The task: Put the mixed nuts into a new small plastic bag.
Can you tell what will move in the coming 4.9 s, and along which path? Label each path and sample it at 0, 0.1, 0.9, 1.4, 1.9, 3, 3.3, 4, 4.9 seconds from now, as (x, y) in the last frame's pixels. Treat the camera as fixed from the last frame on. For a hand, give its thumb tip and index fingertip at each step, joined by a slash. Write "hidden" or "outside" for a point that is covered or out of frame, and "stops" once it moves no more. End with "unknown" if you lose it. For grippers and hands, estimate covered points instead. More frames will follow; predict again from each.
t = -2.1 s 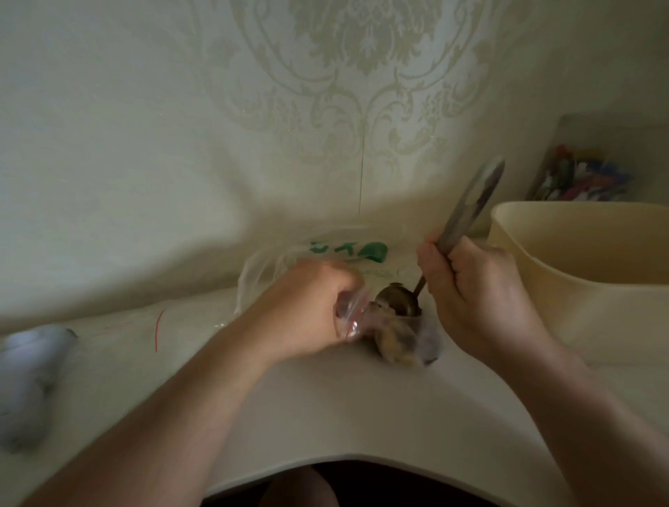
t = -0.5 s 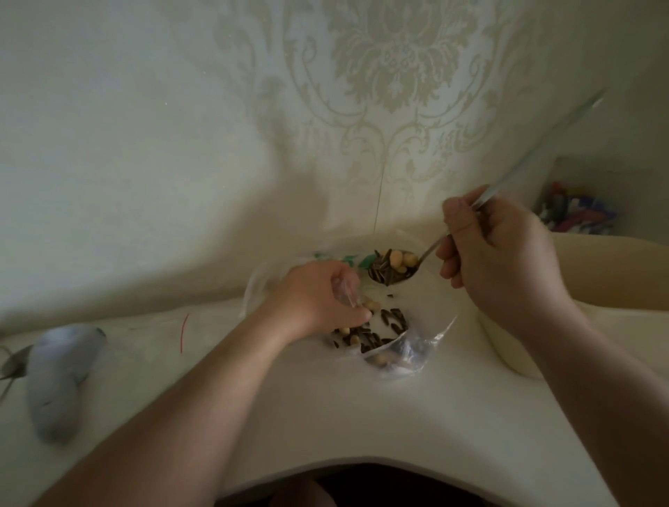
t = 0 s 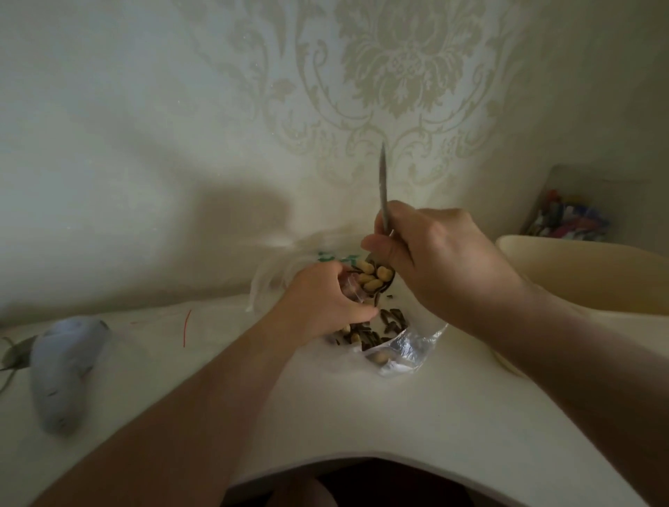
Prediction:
long metal spoon: (385, 216) (381, 218) (415, 234) (420, 261) (408, 278) (469, 237) (466, 223) (418, 234) (439, 228)
small clear zip bag: (353, 291) (353, 291) (351, 290) (324, 300) (332, 303) (347, 299) (353, 298) (358, 293) (358, 294)
left hand: (378, 310)/(355, 296) (377, 309)/(353, 293) (371, 304)/(378, 257) (339, 324)/(332, 301) (336, 326)/(333, 308) (361, 323)/(358, 289) (366, 308)/(362, 291) (382, 304)/(361, 287) (376, 306)/(364, 298)
right hand: (368, 233)/(384, 234) (364, 234)/(383, 233) (391, 243)/(406, 249) (396, 265)/(402, 270) (392, 271)/(396, 281) (449, 227)/(444, 249) (437, 219)/(435, 243) (389, 242)/(402, 247) (409, 229)/(409, 238)

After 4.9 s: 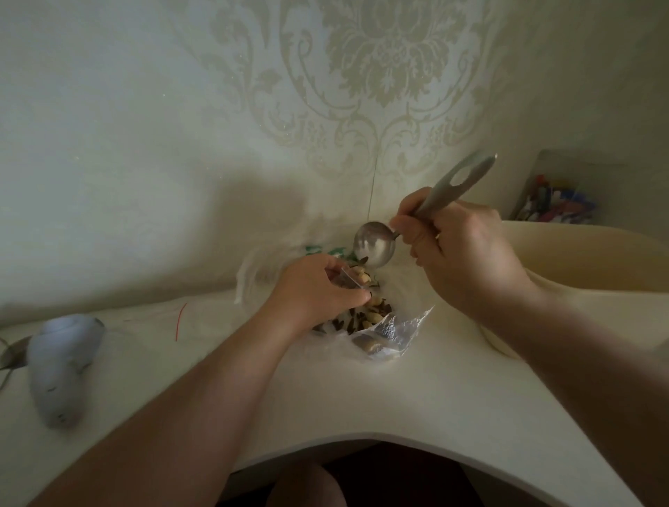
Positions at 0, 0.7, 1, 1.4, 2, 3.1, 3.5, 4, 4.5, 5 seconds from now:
long metal spoon: (423, 212) (426, 338) (434, 348) stops
small clear zip bag: (351, 283) (341, 274) (346, 275) (359, 281) (375, 269) (364, 277) (362, 278) (363, 279) (368, 279) (372, 281)
left hand: (369, 294)/(357, 287) (349, 257)/(348, 255) (336, 252)/(363, 252) (349, 258)/(386, 246) (369, 243)/(384, 249) (353, 250)/(360, 257) (341, 253)/(351, 253) (341, 248)/(346, 252) (353, 250)/(356, 258) (363, 255)/(366, 259)
right hand: (398, 216)/(398, 225) (422, 322)/(383, 300) (401, 273)/(384, 261) (364, 273)/(360, 264) (383, 247)/(373, 240) (380, 256)/(384, 259) (384, 255)/(386, 262) (383, 255)/(384, 259) (387, 257)/(388, 261) (384, 257)/(385, 266)

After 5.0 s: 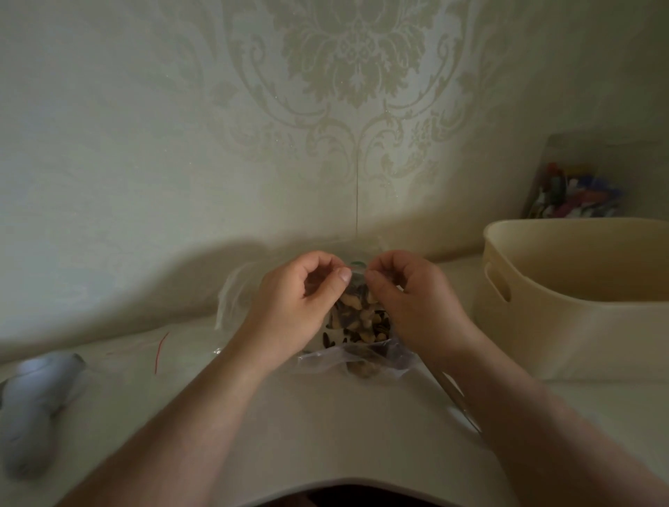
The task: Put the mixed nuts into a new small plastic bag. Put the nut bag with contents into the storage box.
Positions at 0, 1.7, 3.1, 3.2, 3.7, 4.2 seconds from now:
small clear zip bag: (355, 300) (486, 219) (637, 316) hidden hidden hidden
cream plastic storage box: (580, 296) (580, 296) (644, 313) (648, 313) (641, 306) (667, 325)
left hand: (343, 272)/(346, 277) (448, 184)/(443, 201) (553, 272)/(576, 226) (548, 272)/(571, 227) (498, 247)/(497, 223) (172, 336)/(198, 334)
right hand: (368, 272)/(370, 282) (520, 176)/(499, 183) outside outside (544, 295)/(546, 315) (405, 350)/(395, 340)

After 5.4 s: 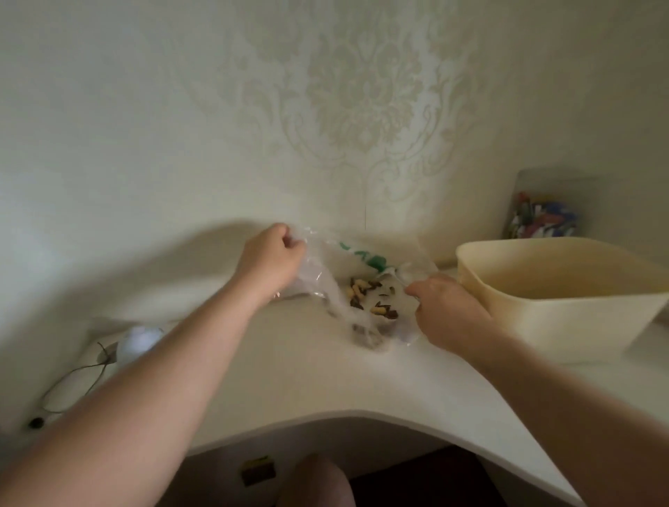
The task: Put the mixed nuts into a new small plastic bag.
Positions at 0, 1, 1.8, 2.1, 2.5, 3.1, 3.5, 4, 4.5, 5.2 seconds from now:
long metal spoon: (416, 296) (408, 275) (414, 282) (426, 290) (432, 297) (427, 343) (421, 360) (419, 366) stops
small clear zip bag: (305, 272) (346, 314) (352, 316) (337, 350) (370, 339) (368, 315) (370, 303) (363, 294) (365, 296) (373, 296)
large clear bag of mixed nuts with green print: (358, 287) (371, 276) (380, 287) (366, 309) (371, 298) (364, 310) stops
left hand: (297, 245)/(288, 255) (351, 262)/(359, 266) (367, 251)/(385, 250) (337, 331)/(337, 324) (380, 299)/(381, 299) (384, 268)/(391, 277) (346, 295)/(383, 268) (366, 286)/(356, 268) (375, 292)/(369, 275) (375, 289)/(386, 285)
right hand: (428, 303)/(405, 285) (421, 282)/(392, 273) (414, 280)/(410, 292) (420, 285)/(419, 302) (426, 290)/(421, 316) (409, 342)/(404, 334) (424, 336)/(403, 328) (366, 308)/(378, 300) (361, 302)/(371, 304) (381, 306)/(377, 310)

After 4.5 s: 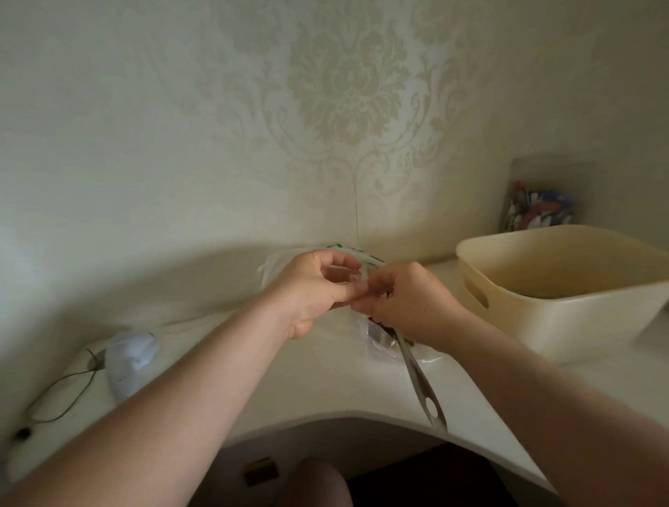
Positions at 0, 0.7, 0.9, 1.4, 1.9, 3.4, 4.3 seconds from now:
long metal spoon: (409, 361) (409, 361) (409, 361) (409, 361) (409, 361) (421, 277) (392, 232)
small clear zip bag: (355, 293) (363, 292) (373, 291) (372, 304) (370, 303) (343, 302) (345, 304)
left hand: (365, 288)/(359, 270) (364, 284)/(376, 280) (401, 317)/(392, 257) (387, 328)/(372, 291) (403, 330)/(386, 287) (373, 278)/(360, 294) (374, 307)/(337, 273)
right hand: (351, 298)/(361, 301) (372, 302)/(368, 306) (388, 298)/(384, 310) (376, 298)/(381, 295) (380, 296)/(386, 297) (426, 250)/(417, 269) (387, 211)/(386, 235)

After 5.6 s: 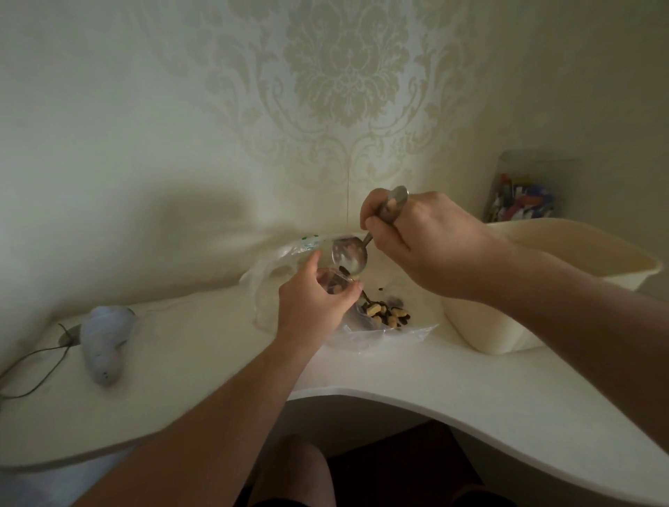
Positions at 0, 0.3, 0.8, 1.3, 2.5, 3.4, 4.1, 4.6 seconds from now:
long metal spoon: (375, 228) (403, 205) (417, 253) (417, 264) (390, 254) (387, 319) stops
small clear zip bag: (337, 284) (335, 280) (339, 297) (348, 306) (329, 293) (346, 271) (355, 255) (352, 252)
left hand: (363, 281)/(317, 245) (357, 274)/(317, 243) (364, 287)/(325, 256) (368, 281)/(338, 260) (358, 289)/(316, 247) (355, 220)/(392, 229) (350, 257)/(369, 248) (351, 253)/(366, 248)
right hand: (369, 214)/(374, 237) (411, 187)/(398, 208) (407, 226)/(414, 250) (421, 236)/(413, 259) (389, 247)/(382, 251) (366, 256)/(361, 235) (363, 263)/(370, 259) (357, 263)/(357, 252)

